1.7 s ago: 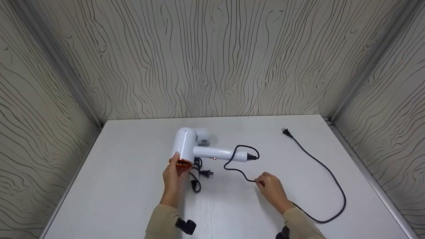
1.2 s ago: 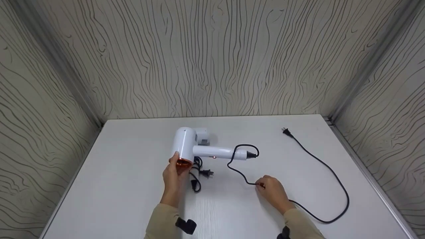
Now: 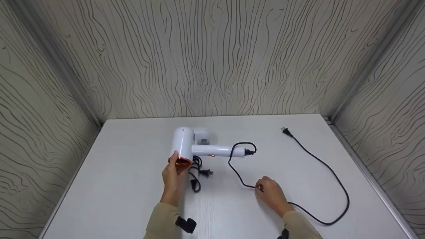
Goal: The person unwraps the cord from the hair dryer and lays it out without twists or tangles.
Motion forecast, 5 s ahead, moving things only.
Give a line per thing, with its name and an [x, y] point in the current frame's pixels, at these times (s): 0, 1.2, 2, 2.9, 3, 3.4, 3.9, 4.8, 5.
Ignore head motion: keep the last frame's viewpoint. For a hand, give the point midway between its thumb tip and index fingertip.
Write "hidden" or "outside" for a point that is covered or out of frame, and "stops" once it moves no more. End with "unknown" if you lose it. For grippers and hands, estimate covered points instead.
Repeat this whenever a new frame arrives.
right hand: [261, 195] [252, 191] [245, 183] [239, 184] [239, 184] [240, 180] [243, 179] [252, 170] [253, 168]

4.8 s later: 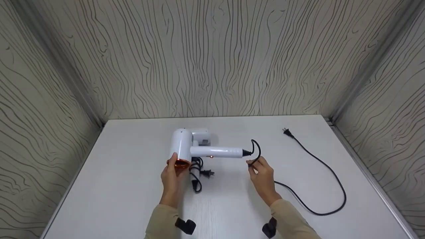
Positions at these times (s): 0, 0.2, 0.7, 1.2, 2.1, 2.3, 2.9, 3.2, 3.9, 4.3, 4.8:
white hair dryer with orange end and black cord: [196, 151] [196, 151] [194, 151] [192, 154] [198, 160] [199, 160] [203, 161] [206, 162] [216, 166] [223, 166] [229, 164]
left hand: [181, 161] [181, 162] [179, 162] [178, 162] [184, 163] [184, 162] [190, 162] [193, 162] [203, 164] [212, 164] [218, 161]
right hand: [254, 170] [254, 169] [260, 161] [276, 152] [286, 166] [286, 172] [284, 180] [284, 180] [283, 181] [281, 181] [279, 180]

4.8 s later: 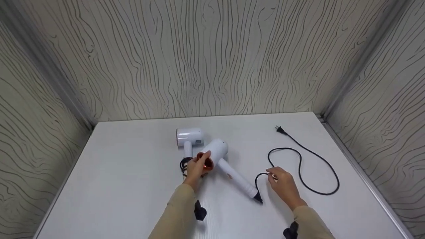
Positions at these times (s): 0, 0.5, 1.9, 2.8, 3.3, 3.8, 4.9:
white hair dryer with orange end and black cord: [222, 164] [225, 165] [226, 163] [225, 164] [225, 163] [226, 160] [230, 154]
left hand: [211, 161] [214, 162] [216, 162] [216, 164] [211, 161] [213, 171] [193, 196]
right hand: [273, 179] [269, 180] [254, 189] [252, 193] [252, 193] [251, 190] [250, 186]

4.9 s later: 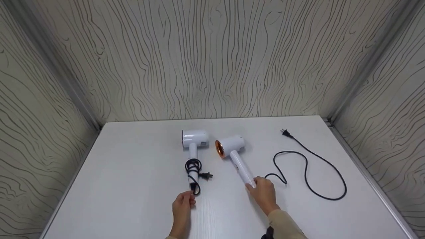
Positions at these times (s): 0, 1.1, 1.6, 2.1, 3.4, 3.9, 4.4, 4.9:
white hair dryer with orange end and black cord: [235, 156] [244, 143] [242, 140] stops
left hand: [197, 198] [196, 201] [196, 201] [197, 201] [191, 194] [192, 181] [196, 172] [198, 171]
right hand: [254, 189] [255, 176] [252, 174] [253, 171] [246, 182] [241, 188] [235, 193] [235, 194]

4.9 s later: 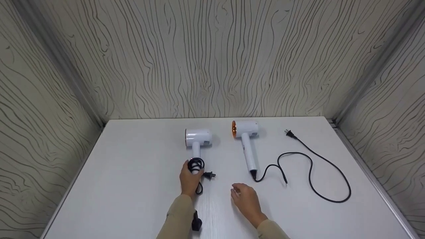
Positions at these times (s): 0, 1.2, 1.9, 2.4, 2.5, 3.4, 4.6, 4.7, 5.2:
white hair dryer with thin copper rim and black cord: [196, 149] [194, 149] [195, 147] [198, 145] [198, 144] [207, 150] [221, 158] stops
left hand: [201, 170] [200, 173] [200, 172] [204, 172] [204, 173] [206, 182] [212, 187] stops
right hand: [237, 194] [239, 195] [237, 195] [233, 195] [233, 193] [241, 171] [249, 157] stops

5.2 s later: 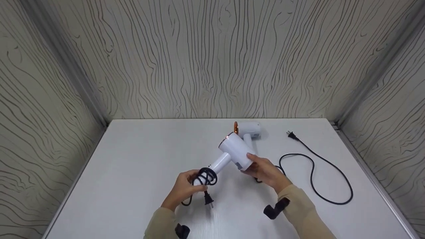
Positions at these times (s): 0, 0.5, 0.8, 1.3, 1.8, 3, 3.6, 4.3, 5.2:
white hair dryer with thin copper rim and black cord: [224, 159] [225, 159] [226, 159] [227, 155] [230, 149] [240, 137] [238, 139] [238, 141] [235, 145]
left hand: [212, 185] [211, 177] [207, 174] [205, 169] [206, 171] [210, 191] [201, 181] [202, 179] [204, 162]
right hand: [250, 161] [254, 159] [255, 159] [254, 159] [258, 156] [271, 147] [270, 146] [270, 148] [266, 151]

